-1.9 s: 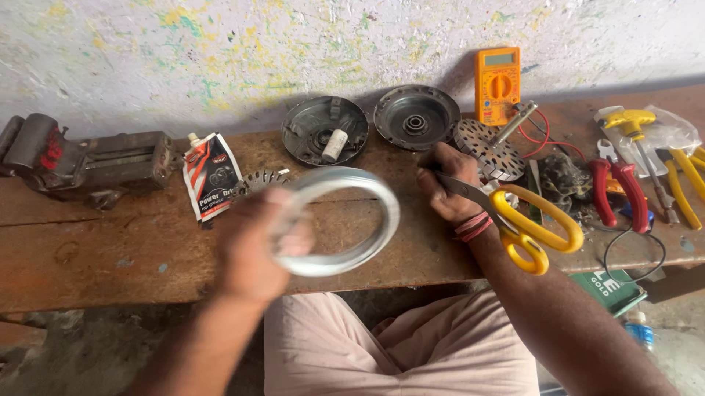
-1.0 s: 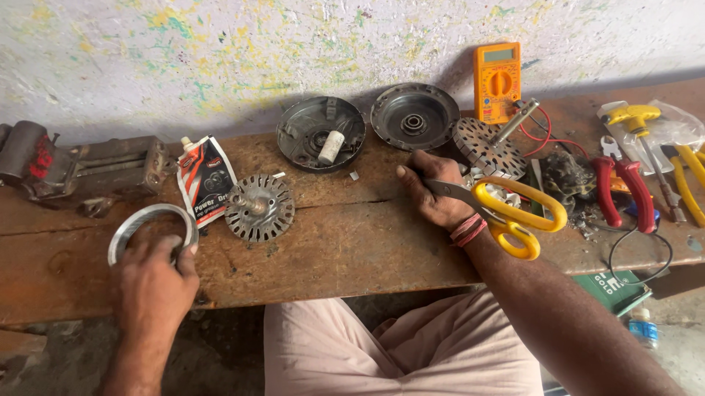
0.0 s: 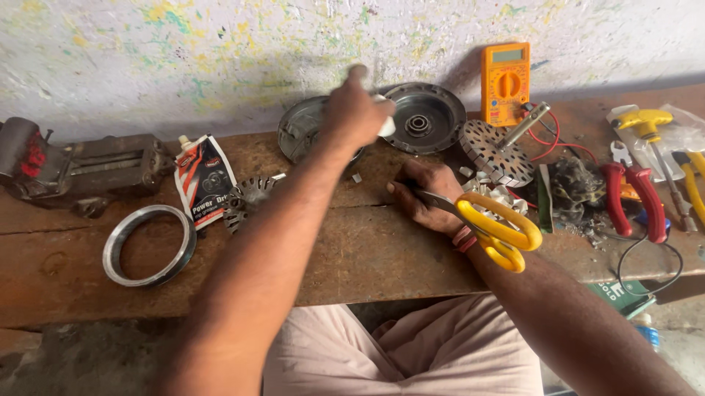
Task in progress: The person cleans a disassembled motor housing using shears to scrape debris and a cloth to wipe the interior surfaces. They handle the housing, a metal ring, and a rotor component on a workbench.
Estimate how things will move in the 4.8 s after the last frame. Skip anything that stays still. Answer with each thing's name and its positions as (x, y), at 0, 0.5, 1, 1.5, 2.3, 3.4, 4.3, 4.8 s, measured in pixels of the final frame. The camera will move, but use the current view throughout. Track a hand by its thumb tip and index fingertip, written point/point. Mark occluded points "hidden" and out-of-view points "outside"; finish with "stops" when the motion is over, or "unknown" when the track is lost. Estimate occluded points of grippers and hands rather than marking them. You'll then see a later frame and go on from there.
yellow-handled shears: (468, 217) (479, 226) (496, 231) (466, 224) (458, 223) (452, 225) (447, 230) (446, 232)
shallow dark motor housing cover with tabs: (319, 132) (318, 141) (346, 191) (357, 215) (366, 215) stops
white cylindrical capacitor: (383, 119) (399, 134) stops
left hand: (387, 106)/(362, 77) (357, 175)/(352, 163) (379, 248)/(378, 235) (388, 245)/(378, 237) (330, 224)/(331, 213) (365, 226)/(366, 216) (368, 242)/(370, 235) (388, 165)/(381, 162)
right hand: (391, 187)/(404, 186) (395, 179)/(409, 177) (410, 163)/(417, 166) (394, 179)/(402, 174) (393, 187)/(402, 178) (395, 190)/(404, 178) stops

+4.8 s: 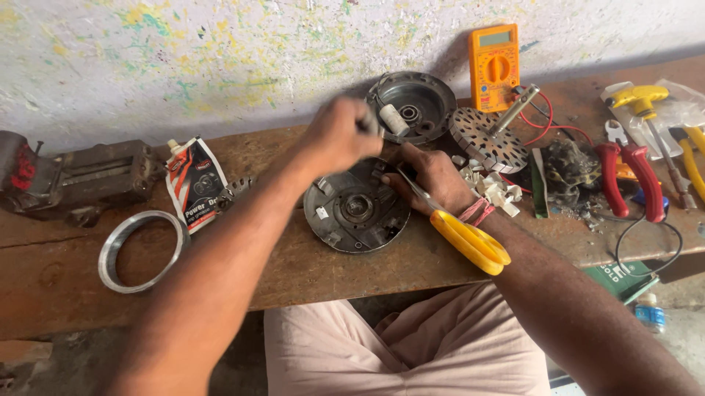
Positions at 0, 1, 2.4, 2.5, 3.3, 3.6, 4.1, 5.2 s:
yellow-handled shears: (441, 218) (441, 214) (468, 222) (466, 231) (448, 228) (448, 228) (449, 228) (459, 219)
shallow dark motor housing cover with tabs: (357, 205) (356, 202) (359, 164) (360, 168) (360, 162) (361, 161) (361, 162) (359, 206)
left hand: (379, 151)/(372, 148) (382, 232)/(388, 209) (316, 160)/(307, 149) (316, 159)/(306, 148) (380, 228)/(379, 190) (385, 222)/(384, 195) (388, 218)/(382, 206) (423, 121)/(414, 114)
right hand: (388, 181)/(394, 165) (388, 178)/(394, 163) (407, 147)/(407, 127) (406, 149)/(407, 128) (410, 162)/(410, 130) (409, 163)/(410, 131) (407, 163)/(409, 132) (404, 183)/(394, 159)

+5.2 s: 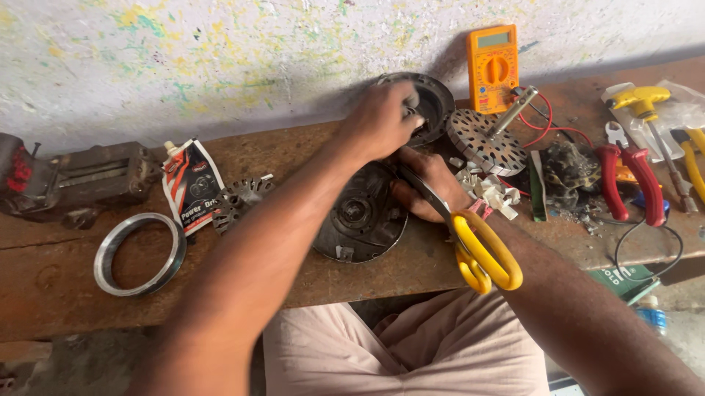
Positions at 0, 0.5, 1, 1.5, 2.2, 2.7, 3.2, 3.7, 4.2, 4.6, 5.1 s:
yellow-handled shears: (456, 224) (452, 240) (448, 236) (449, 233) (443, 227) (442, 228) (444, 225) stops
shallow dark motor housing cover with tabs: (356, 211) (354, 192) (353, 191) (354, 196) (354, 207) (356, 208) stops
left hand: (419, 126)/(411, 119) (362, 259)/(359, 232) (376, 258)/(365, 237) (378, 256)/(366, 247) (408, 114)/(405, 97) (338, 233)/(338, 229) (318, 202)/(323, 199) (333, 245)/(334, 222) (335, 173)/(331, 142) (338, 244)/(344, 226) (335, 238)/(336, 227)
right hand: (401, 189)/(391, 165) (405, 170)/(401, 151) (401, 172)/(397, 153) (401, 178)/(396, 156) (399, 186)/(393, 162) stops

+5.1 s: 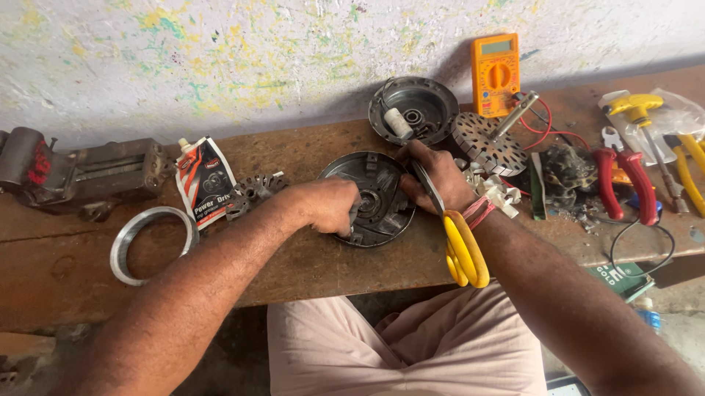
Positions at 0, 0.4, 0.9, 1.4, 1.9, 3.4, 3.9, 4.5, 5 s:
yellow-handled shears: (448, 218) (443, 221) (463, 213) (527, 186) (463, 175) (453, 179) (461, 169) (466, 171) (463, 159)
shallow dark motor housing cover with tabs: (366, 200) (359, 200) (350, 207) (358, 205) (373, 212) (380, 213) stops
left hand: (342, 233)/(342, 223) (366, 172)/(358, 165) (405, 128)/(412, 99) (345, 169)/(344, 158) (355, 175)/(345, 158) stops
right hand: (408, 182)/(402, 158) (400, 181)/(396, 159) (396, 168)/(405, 170) (418, 153)/(407, 151) (377, 177)/(369, 165) (389, 185)/(387, 178) (389, 185)/(387, 177) (392, 193)/(386, 185) (380, 192)/(379, 184)

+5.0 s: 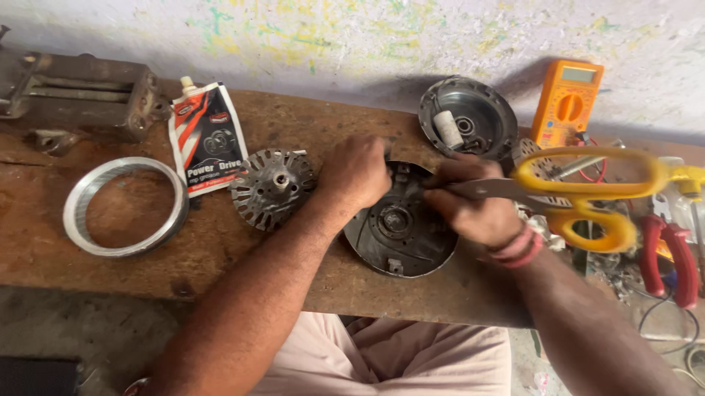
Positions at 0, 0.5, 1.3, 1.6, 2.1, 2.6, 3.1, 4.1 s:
silver metal ring: (125, 207) (125, 207) (125, 207) (125, 207) (125, 207) (125, 207) (125, 207) (445, 209)
yellow-handled shears: (540, 198) (506, 213) (549, 190) (541, 205) (526, 189) (502, 213) (540, 220) (522, 215)
left hand: (382, 170)/(385, 150) (383, 172)/(386, 153) (381, 174)/(381, 155) (382, 170)/(384, 152) (382, 173)/(384, 151) (381, 172)/(385, 155) (185, 151)/(123, 117) (448, 275)/(463, 148)
right hand: (425, 204)/(426, 194) (419, 201)/(428, 197) (426, 196)/(429, 191) (424, 197)/(431, 194) (421, 195)/(425, 191) (421, 203)/(423, 194) (445, 183)/(447, 174) (460, 161)/(455, 153)

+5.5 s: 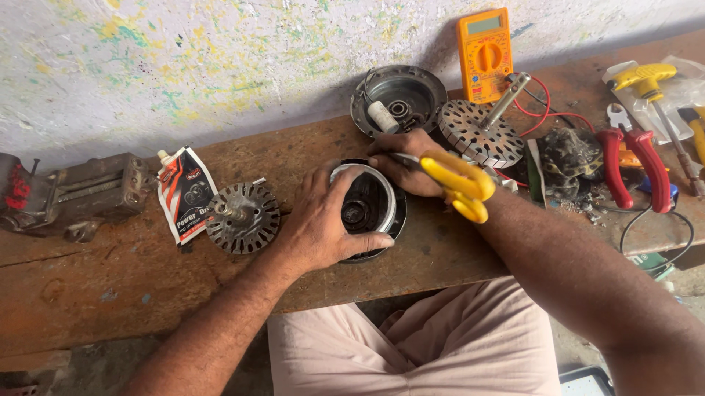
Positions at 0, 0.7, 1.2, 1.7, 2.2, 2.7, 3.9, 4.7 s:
left hand: (388, 247)/(360, 166) (383, 242)/(359, 158) (386, 247)/(369, 163) (391, 238)/(360, 162) (392, 239)/(360, 159) (387, 246)/(367, 160) (381, 254)/(376, 159) (377, 258)/(382, 169)

